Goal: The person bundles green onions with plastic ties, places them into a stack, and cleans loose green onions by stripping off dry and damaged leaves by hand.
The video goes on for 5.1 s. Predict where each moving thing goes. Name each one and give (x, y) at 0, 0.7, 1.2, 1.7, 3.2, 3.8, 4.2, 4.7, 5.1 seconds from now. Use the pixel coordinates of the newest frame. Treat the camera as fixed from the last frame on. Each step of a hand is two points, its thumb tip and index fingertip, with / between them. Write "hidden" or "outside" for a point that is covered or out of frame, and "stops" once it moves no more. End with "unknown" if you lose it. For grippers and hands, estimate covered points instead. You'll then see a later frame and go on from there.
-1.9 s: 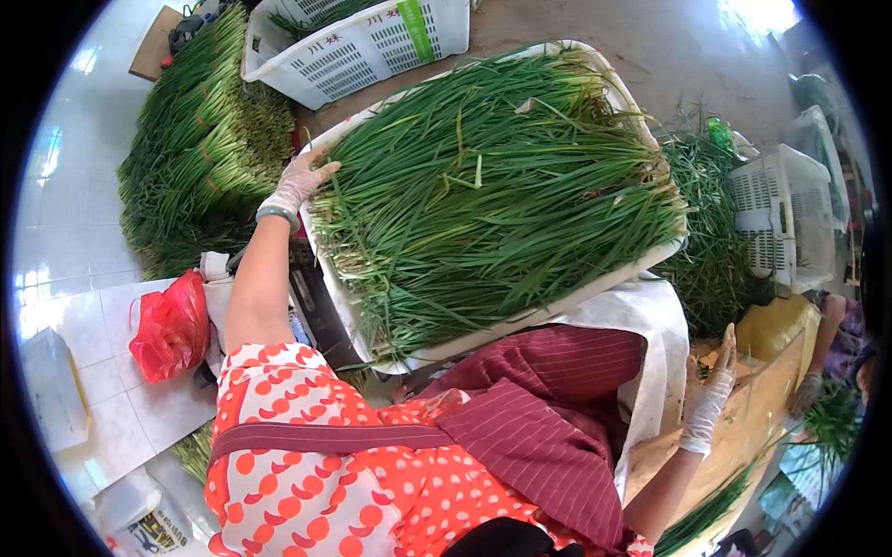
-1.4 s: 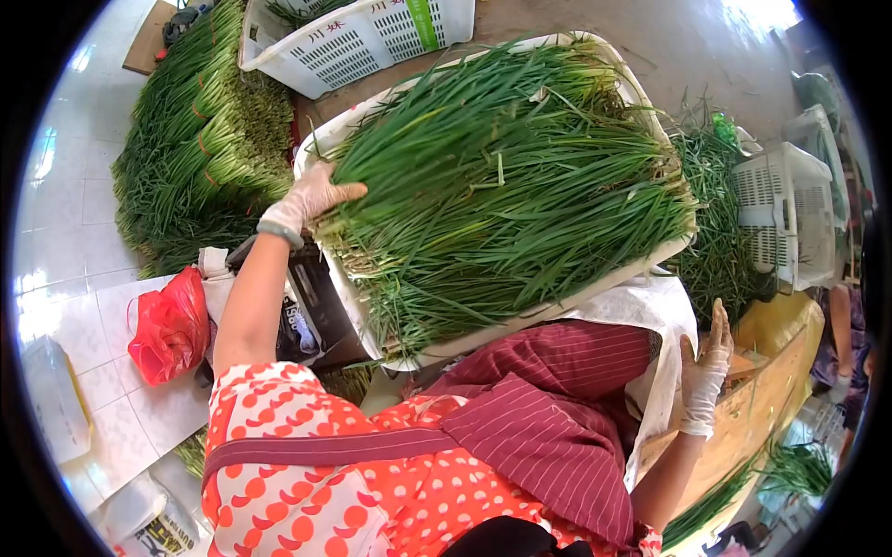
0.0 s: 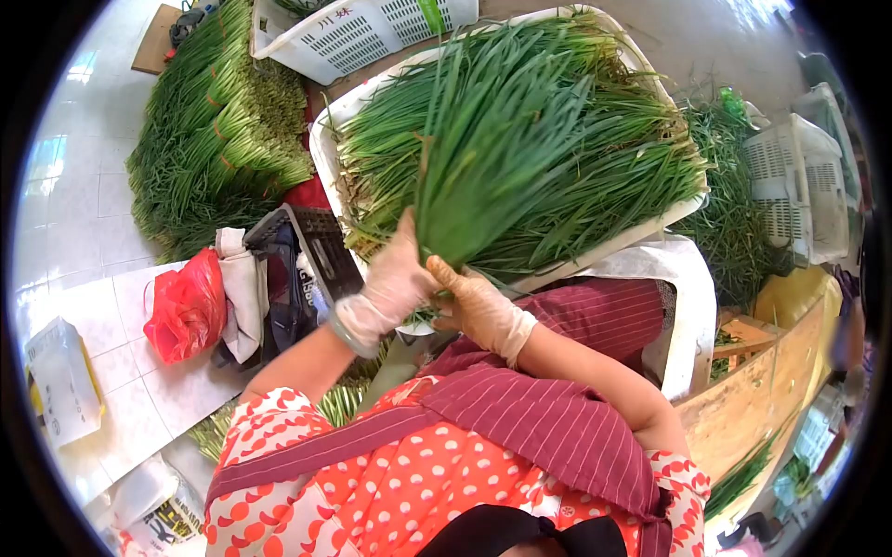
bunch of green onions: (481, 160) (490, 178) (495, 176) (527, 185) (673, 196) (830, 371) (787, 404) (765, 421) (786, 417)
left hand: (448, 281)/(416, 210) (433, 285)/(441, 271) (425, 263)/(420, 238) (395, 250)/(387, 183) (463, 221)/(465, 167) (693, 269)/(687, 189) (770, 436)/(764, 395) (778, 420)/(767, 407) (795, 421)/(793, 411)
right hand: (434, 257)/(429, 267) (454, 266)/(441, 271) (471, 255)/(456, 258) (525, 263)/(494, 257) (683, 306)/(655, 275) (788, 435)/(780, 413) (721, 453)/(746, 463) (766, 450)/(750, 438) (778, 431)/(788, 412)

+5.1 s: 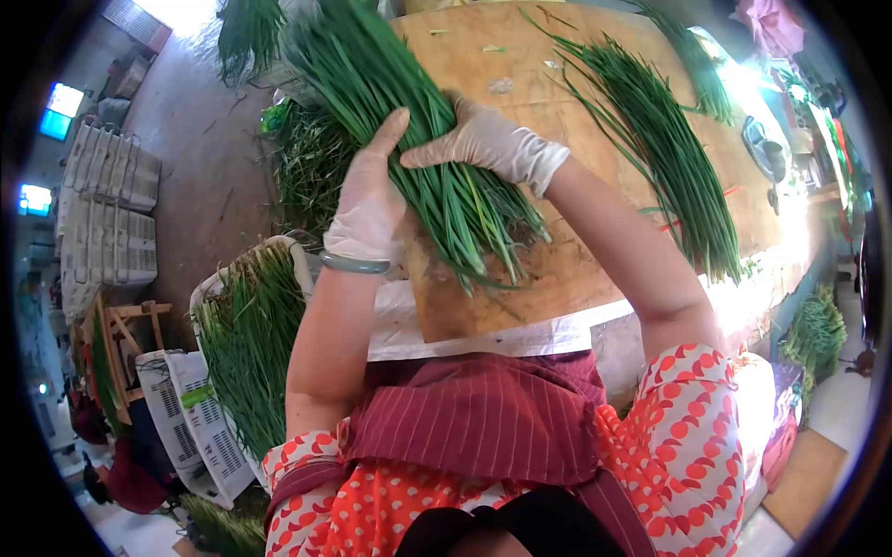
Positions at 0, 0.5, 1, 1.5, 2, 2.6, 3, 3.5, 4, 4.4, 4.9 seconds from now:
bunch of green onions: (411, 132) (464, 41) (435, 30) (343, 67) (297, 138) (227, 164) (198, 192) (194, 205) (177, 243) (166, 234) (154, 265)
left hand: (402, 116)/(411, 108) (482, 37)/outside outside outside (138, 70)/(153, 59) (89, 185)/(92, 174) (91, 237)/(94, 223) (86, 261)/(90, 242) (76, 278)/(78, 262) (81, 230)/(86, 219) (58, 288)/(65, 285)
right hand: (409, 163)/(428, 107) (463, 89)/outside (417, 130)/(429, 3) (429, 188)/(423, 118) (440, 175)/(422, 149) (521, 147)/(508, 141) (287, 148)/(286, 117) (293, 94)/(282, 119) (365, 23)/(359, 28) (169, 134)/(167, 140) (176, 161)/(180, 181)

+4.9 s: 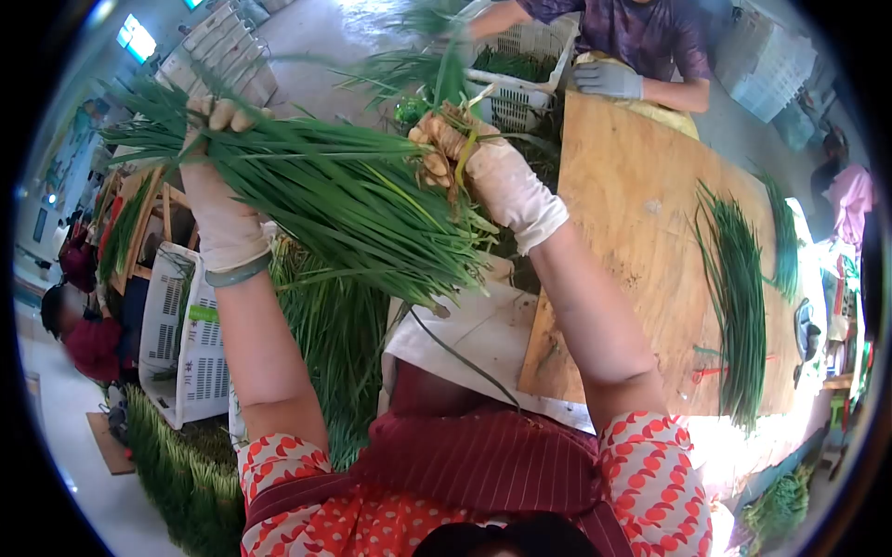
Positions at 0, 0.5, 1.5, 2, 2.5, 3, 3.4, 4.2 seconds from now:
bunch of green onions: (334, 188) (295, 199) (305, 210) (307, 212) (293, 217) (293, 235) (299, 236) (288, 260)
left hand: (185, 119)/(200, 125) (136, 196)/(154, 188) (163, 193)/(183, 176) (167, 192)/(188, 174) (157, 217)/(167, 192) (150, 230)/(153, 220) (139, 234)/(141, 247) (141, 256)/(134, 257)
right hand: (442, 114)/(424, 132) (468, 182)/(449, 169) (423, 206)/(417, 201) (413, 209)/(407, 207) (543, 173)/(527, 178) (486, 172)/(495, 159) (446, 183)/(433, 185) (449, 170)/(440, 170)

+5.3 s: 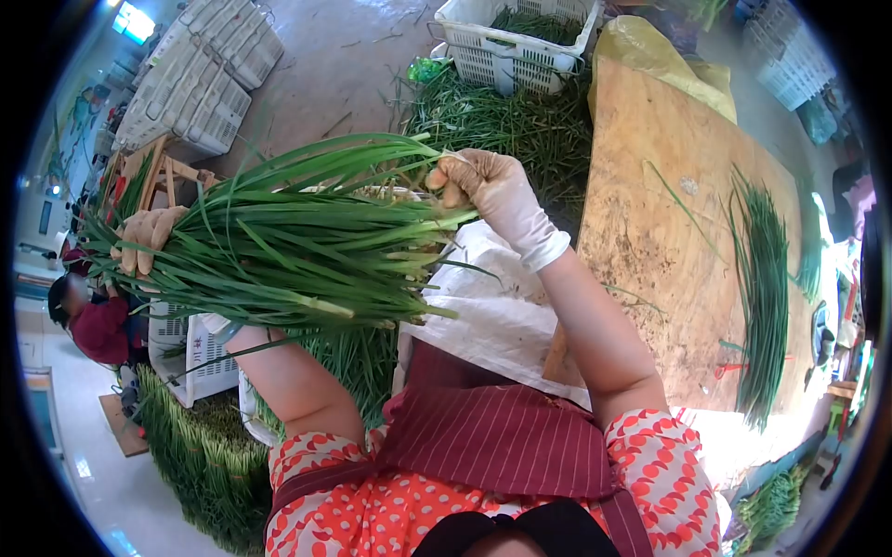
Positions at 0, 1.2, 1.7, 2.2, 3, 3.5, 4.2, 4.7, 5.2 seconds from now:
bunch of green onions: (300, 240) (291, 258) (297, 244) (296, 249) (290, 250) (297, 234) (247, 271) (242, 290) (175, 260)
left hand: (109, 251)/(120, 266) (122, 281)/(115, 277) (143, 281)/(133, 274) (140, 276)/(133, 272) (130, 279)/(121, 274) (131, 261)/(132, 259) (112, 300)/(113, 307) (115, 317)/(121, 324) (109, 243)/(119, 232)
right hand: (441, 169)/(435, 166) (432, 211)/(417, 204) (513, 164)/(498, 165) (409, 223)/(403, 206) (443, 169)/(430, 163) (434, 214)/(411, 205) (404, 207)/(390, 216) (530, 177)/(524, 174) (338, 286)/(323, 138)

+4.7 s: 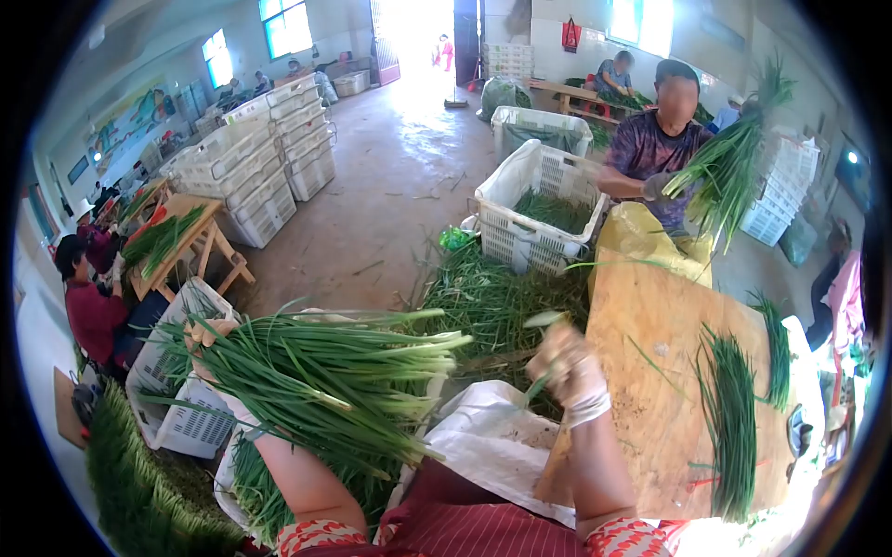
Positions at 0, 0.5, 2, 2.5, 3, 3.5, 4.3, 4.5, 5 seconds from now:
bunch of green onions: (321, 376) (305, 332) (354, 406) (409, 337) (395, 355) (387, 372) (374, 380) (369, 376) (363, 370)
left hand: (188, 336)/(194, 346) (251, 286)/(260, 284) (286, 357)/(303, 353) (269, 359)/(277, 335) (274, 345)/(289, 328) (264, 343)/(283, 329) (265, 357)/(278, 347) (262, 360)/(273, 349) (253, 359)/(268, 344)
right hand: (548, 344)/(544, 342) (420, 392)/(432, 296) (665, 305)/(669, 297) (514, 317)/(485, 315) (487, 358)/(474, 333) (516, 361)/(497, 355) (469, 374)/(452, 352) (532, 305)/(515, 308) (458, 322)/(456, 322)

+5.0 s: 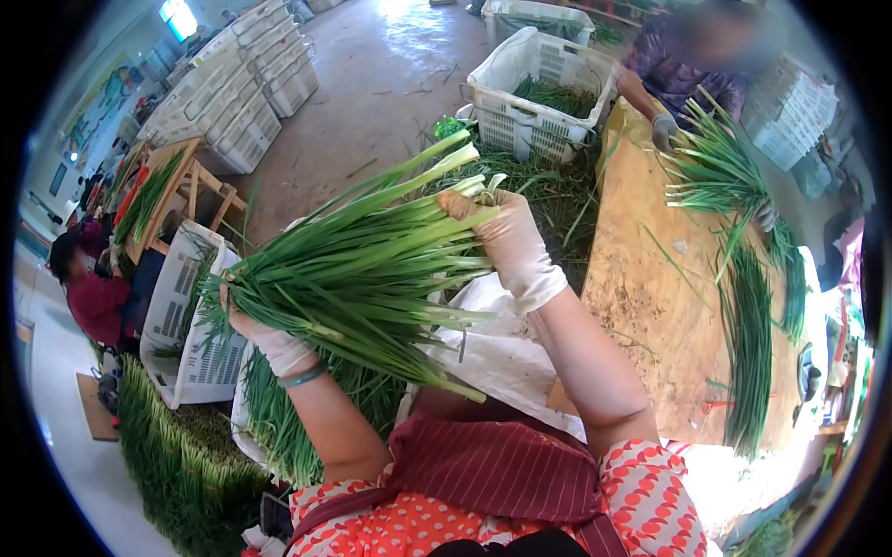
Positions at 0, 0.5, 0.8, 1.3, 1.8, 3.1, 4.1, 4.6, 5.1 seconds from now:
bunch of green onions: (348, 272) (337, 283) (341, 282) (344, 283) (344, 271) (363, 256) (348, 256) (362, 254) (362, 244)
left hand: (228, 284)/(240, 263) (220, 292)/(235, 278) (218, 295)/(235, 278) (219, 293)/(234, 278) (229, 279)/(240, 269) (252, 277)/(263, 251) (248, 290)/(257, 260) (256, 279)/(269, 258) (251, 271)/(263, 246)
right hand: (444, 198)/(444, 201) (626, 139)/(609, 137) (511, 184)/(514, 140) (501, 166)/(487, 166) (484, 226)/(478, 239) (474, 296)/(463, 279) (543, 239)/(540, 235) (473, 229)/(472, 225) (476, 250)/(476, 213)

